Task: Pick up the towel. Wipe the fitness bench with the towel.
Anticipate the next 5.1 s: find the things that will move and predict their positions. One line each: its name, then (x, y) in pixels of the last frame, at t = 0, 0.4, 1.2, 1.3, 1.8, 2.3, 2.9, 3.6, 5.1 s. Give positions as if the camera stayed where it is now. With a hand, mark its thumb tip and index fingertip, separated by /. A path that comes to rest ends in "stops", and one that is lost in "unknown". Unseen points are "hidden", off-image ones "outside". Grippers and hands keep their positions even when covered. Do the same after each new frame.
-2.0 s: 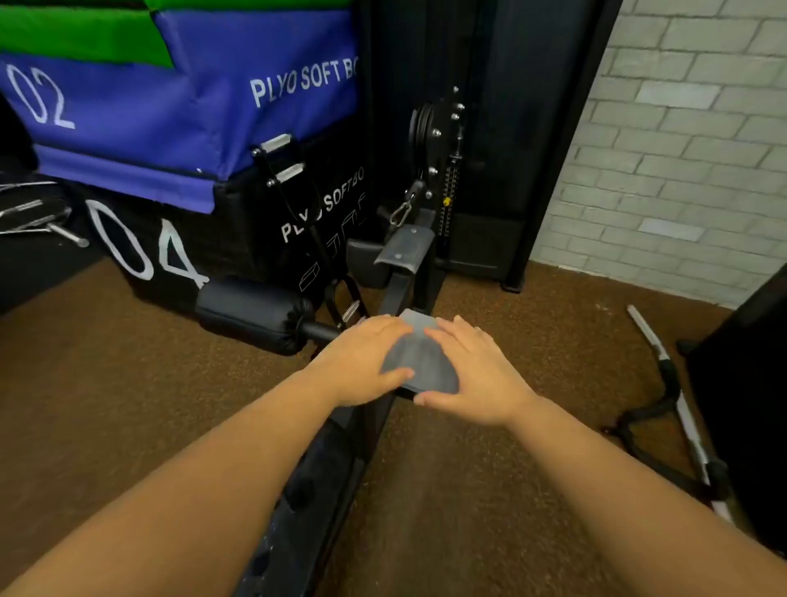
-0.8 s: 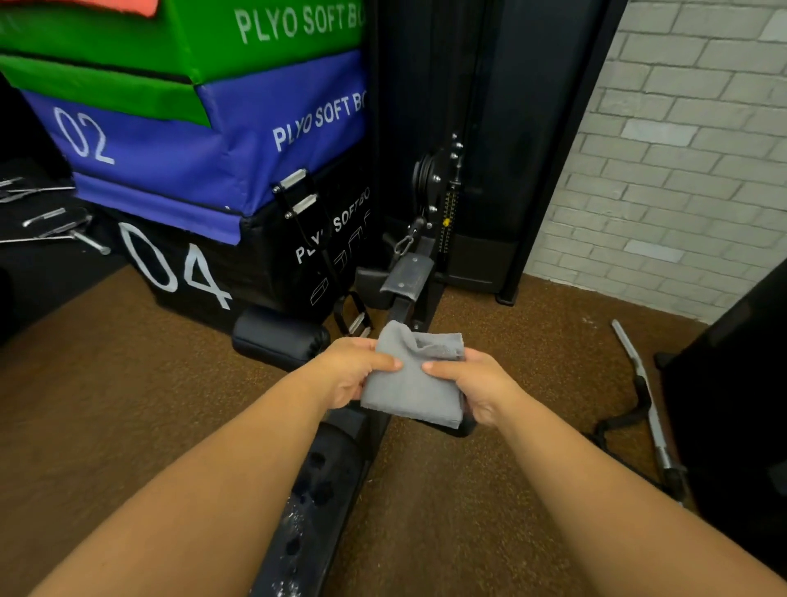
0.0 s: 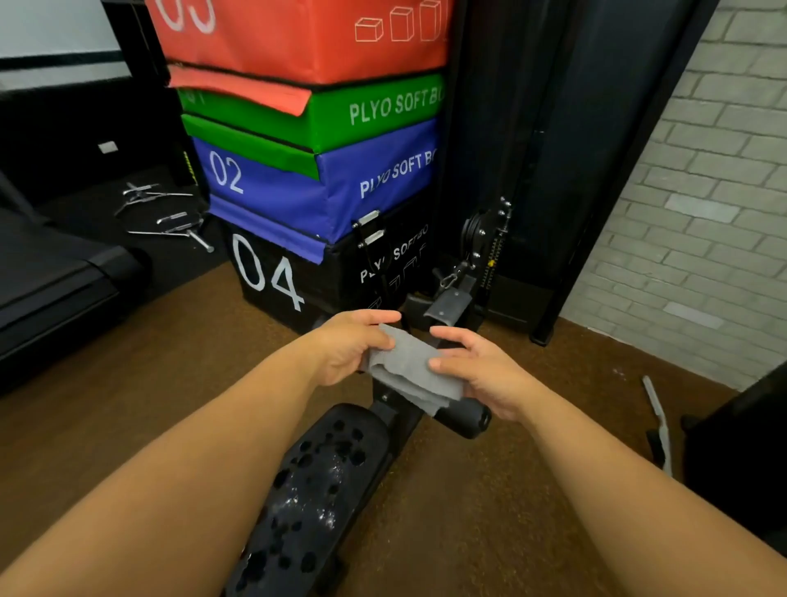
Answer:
grey towel: (412, 369) (373, 383) (245, 513) (241, 521) (221, 585) outside outside outside outside
left hand: (395, 344)/(405, 318) (345, 394)/(359, 364) (171, 555)/(191, 541) (159, 578)/(187, 554) outside outside outside outside outside
right hand: (428, 363)/(425, 337) (384, 364)/(388, 341) (239, 501)/(245, 495) (242, 511)/(244, 501) (215, 585)/(215, 572) outside outside outside outside

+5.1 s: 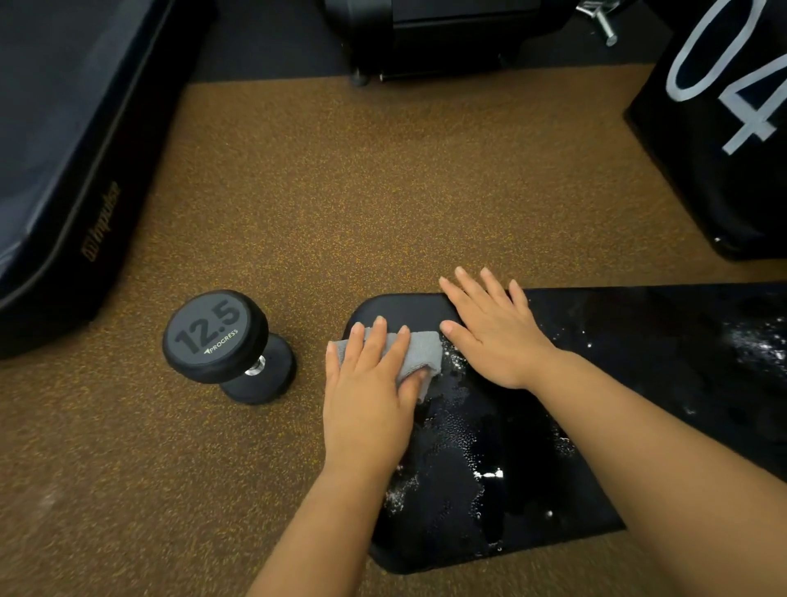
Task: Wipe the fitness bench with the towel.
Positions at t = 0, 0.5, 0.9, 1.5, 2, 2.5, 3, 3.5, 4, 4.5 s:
grey towel: (400, 354) (388, 388) (390, 414) (398, 462) (374, 488) (375, 518) (443, 537) (473, 493) (451, 474) (429, 408)
left hand: (424, 362)/(406, 322) (379, 409)/(396, 374) (376, 450)/(396, 407) (394, 508)/(414, 459) (323, 433)/(346, 375) (364, 383)/(387, 359) (389, 427)/(383, 371) (408, 438)/(386, 380) (402, 436)/(382, 378) (399, 431)/(378, 379)
right hand: (446, 318)/(443, 276) (445, 318)/(442, 279) (445, 318)/(442, 279) (449, 336)/(447, 291) (353, 540)/(348, 451) (392, 543)/(348, 523) (474, 549)/(434, 548) (490, 523)/(460, 482) (453, 479)/(426, 455) (436, 409)/(414, 393)

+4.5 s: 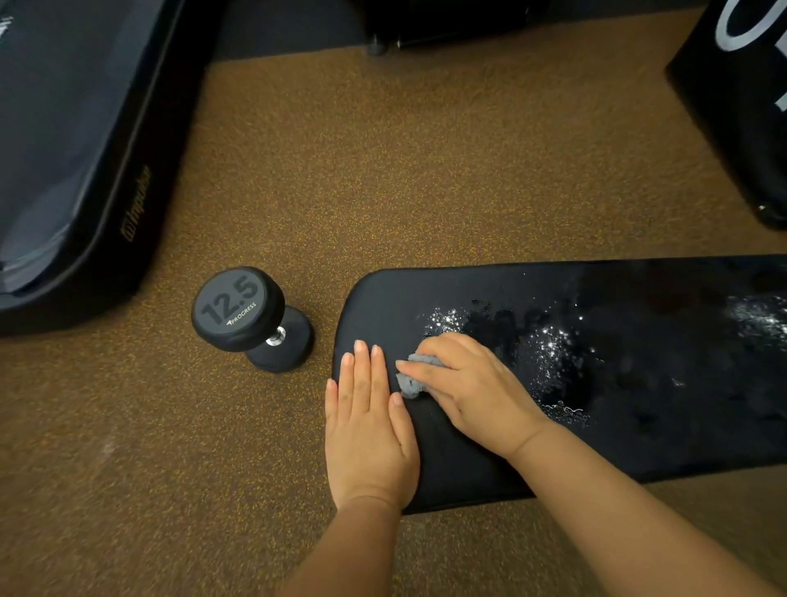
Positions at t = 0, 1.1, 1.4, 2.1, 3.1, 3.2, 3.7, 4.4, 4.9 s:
grey towel: (418, 374) (421, 325) (434, 316) (464, 296) (549, 309) (557, 311) (524, 329) (546, 457) (620, 394)
left hand: (389, 395)/(372, 347) (395, 398)/(381, 346) (403, 398)/(382, 345) (488, 297)/(457, 264) (583, 314)/(576, 264) (537, 296)/(540, 238) (477, 308)/(471, 277) (483, 317)/(473, 280) (529, 355)/(517, 310)
right hand: (424, 376)/(405, 361) (433, 321)/(412, 318) (448, 335)/(435, 283) (570, 319)/(565, 283) (602, 301)/(584, 268) (576, 297)/(571, 256) (532, 352)/(500, 335) (586, 487)/(538, 478) (653, 418)/(614, 388)

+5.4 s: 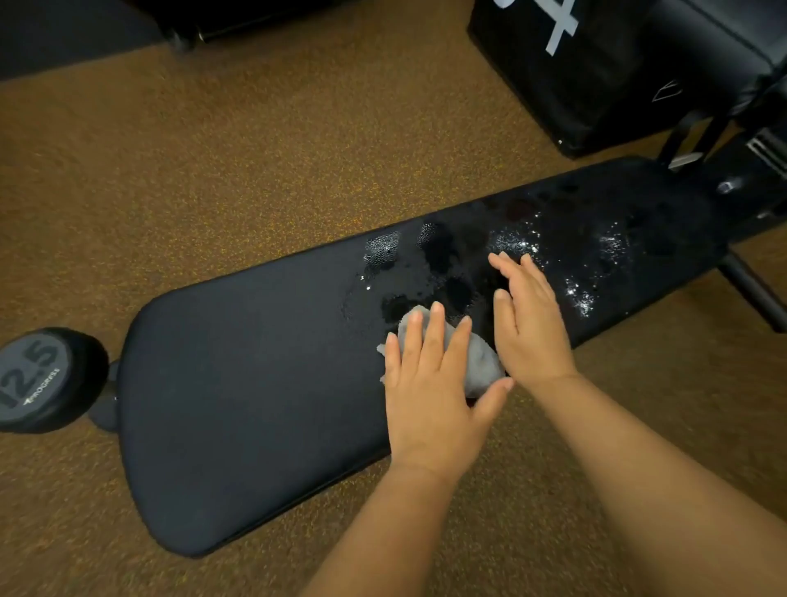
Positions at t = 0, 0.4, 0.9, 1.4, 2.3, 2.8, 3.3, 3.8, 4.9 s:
grey towel: (445, 351) (436, 349) (413, 326) (384, 266) (375, 269) (405, 230) (436, 257) (471, 332) (516, 317)
left hand: (507, 374)/(467, 319) (436, 381)/(466, 348) (396, 338)/(426, 328) (359, 269)/(392, 235) (329, 295)/(309, 259) (338, 300)/(312, 259) (341, 299)/(314, 258) (339, 299)/(315, 260) (571, 351)/(557, 323)
right hand: (507, 289)/(494, 257) (497, 292)/(484, 274) (495, 298)/(485, 275) (494, 298)/(484, 275) (366, 302)/(338, 289) (406, 240)/(395, 222) (439, 278)/(419, 253) (486, 360)/(448, 343) (588, 264)/(577, 237)

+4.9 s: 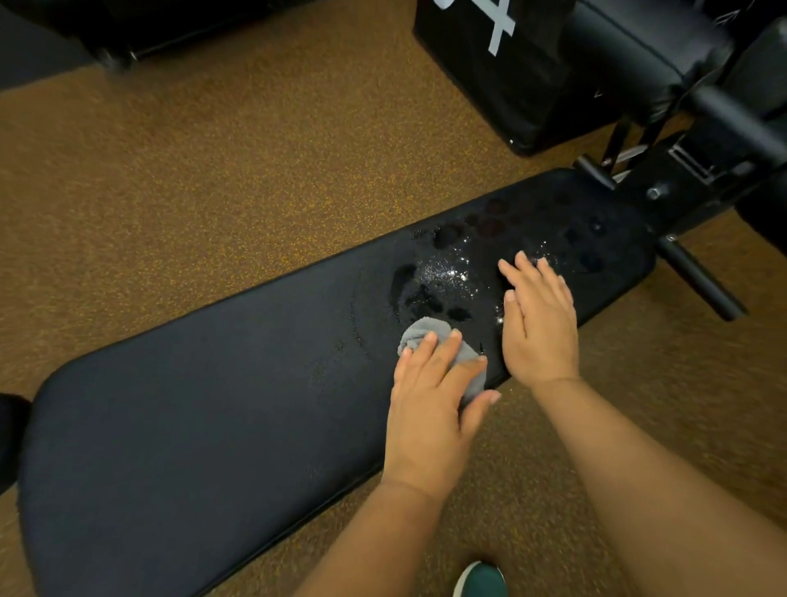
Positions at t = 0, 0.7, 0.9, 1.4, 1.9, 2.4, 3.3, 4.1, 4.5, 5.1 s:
grey towel: (443, 356) (454, 348) (453, 334) (419, 249) (407, 255) (403, 267) (416, 268) (486, 336) (510, 305) (505, 326)
left hand: (496, 390)/(485, 357) (471, 350)/(431, 307) (463, 330)/(434, 289) (421, 235)/(405, 197) (359, 244)/(339, 216) (376, 285)/(347, 250) (380, 284)/(363, 247) (380, 285)/(361, 248) (410, 279)/(391, 245) (530, 341)/(536, 317)
right hand: (515, 292)/(505, 262) (516, 297)/(502, 265) (517, 297)/(501, 265) (520, 297)/(502, 267) (400, 278)/(383, 225) (413, 285)/(384, 272) (435, 288)/(409, 268) (518, 351)/(480, 340) (559, 275)/(529, 240) (591, 245)/(581, 224)

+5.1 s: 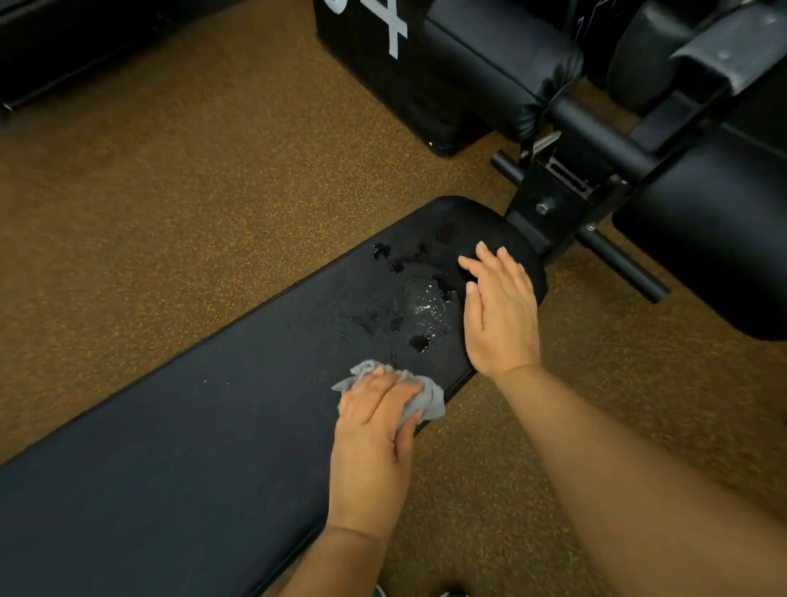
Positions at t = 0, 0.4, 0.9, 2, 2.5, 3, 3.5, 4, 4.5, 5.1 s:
grey towel: (393, 390) (402, 399) (429, 354) (401, 358) (384, 290) (378, 249) (390, 234) (421, 241) (441, 237) (475, 245)
left hand: (414, 409)/(420, 378) (419, 421)/(438, 396) (433, 351)/(416, 301) (354, 332)/(328, 290) (361, 335)/(335, 290) (363, 334)/(336, 288) (362, 334)/(336, 286) (361, 334)/(335, 286) (470, 249)/(445, 199) (480, 255)/(495, 245)
right hand: (476, 283)/(466, 259) (479, 286)/(464, 260) (481, 284)/(464, 262) (422, 358)/(410, 357) (400, 287)/(392, 287) (392, 249)/(387, 247) (405, 244)/(402, 236) (443, 220)/(436, 198) (539, 262)/(538, 236) (538, 264)/(537, 235)

